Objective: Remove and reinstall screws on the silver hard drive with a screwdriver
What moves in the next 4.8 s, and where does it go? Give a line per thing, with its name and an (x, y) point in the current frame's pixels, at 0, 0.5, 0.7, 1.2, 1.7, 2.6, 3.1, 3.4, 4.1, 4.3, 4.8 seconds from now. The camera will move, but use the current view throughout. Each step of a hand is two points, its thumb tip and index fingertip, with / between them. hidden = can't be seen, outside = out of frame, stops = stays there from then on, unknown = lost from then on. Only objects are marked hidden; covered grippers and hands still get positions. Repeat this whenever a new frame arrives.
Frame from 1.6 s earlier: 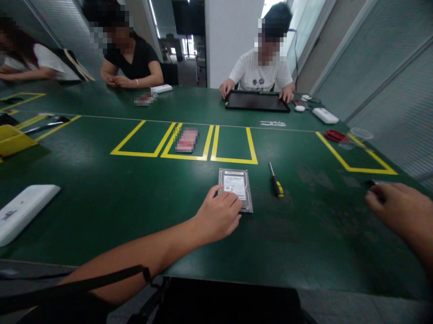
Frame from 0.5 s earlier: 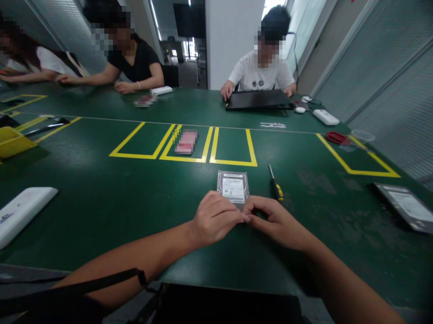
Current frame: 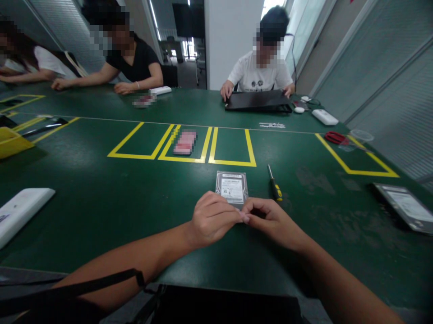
left hand: (239, 218)/(244, 217) (237, 217)/(238, 215) (237, 218)/(238, 216) (241, 219)/(239, 217) (238, 212)/(240, 212) (244, 212)/(242, 211) (252, 214)/(250, 213) (253, 218)/(251, 216) (249, 212)/(246, 210) stops
right hand: (242, 219)/(244, 222) (242, 218)/(243, 221) (242, 217)/(241, 221) (241, 213)/(243, 221) (241, 208)/(243, 216) (269, 188)/(272, 181) (271, 190)/(270, 184) stops

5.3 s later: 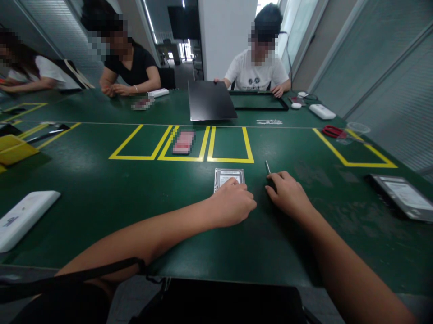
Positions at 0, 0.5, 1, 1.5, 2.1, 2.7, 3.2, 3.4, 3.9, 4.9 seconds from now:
black and yellow screwdriver: (271, 177) (271, 178) (278, 169) (277, 167) (281, 170) (272, 192) (268, 194) (268, 194) (263, 196) (260, 197)
left hand: (248, 208)/(244, 211) (247, 214)/(247, 212) (244, 217)/(249, 211) (247, 209)/(246, 211) (239, 214)/(237, 214) (240, 217)/(243, 214) stops
right hand: (268, 185)/(268, 177) (273, 186)/(276, 181) (284, 173)/(283, 170) (284, 171)/(282, 167) (290, 168)/(289, 163) (277, 184)/(275, 178) (269, 188)/(270, 182) (269, 188)/(269, 182) (261, 196)/(259, 183) (257, 195)/(264, 183)

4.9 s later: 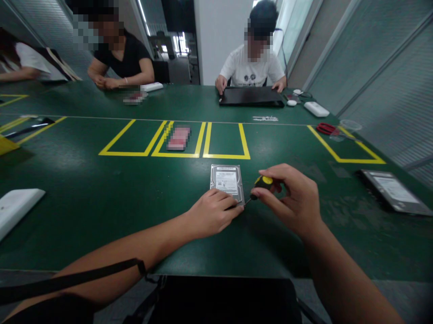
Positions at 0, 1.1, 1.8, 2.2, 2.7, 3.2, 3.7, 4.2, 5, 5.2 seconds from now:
right hand: (253, 190)/(260, 177) (259, 191)/(261, 179) (260, 193)/(261, 184) (262, 194)/(262, 181) (261, 192)/(263, 177) (261, 193)/(262, 181) (258, 195)/(263, 180) (267, 192)/(266, 177) (261, 192)/(263, 178) (262, 188)/(263, 177)

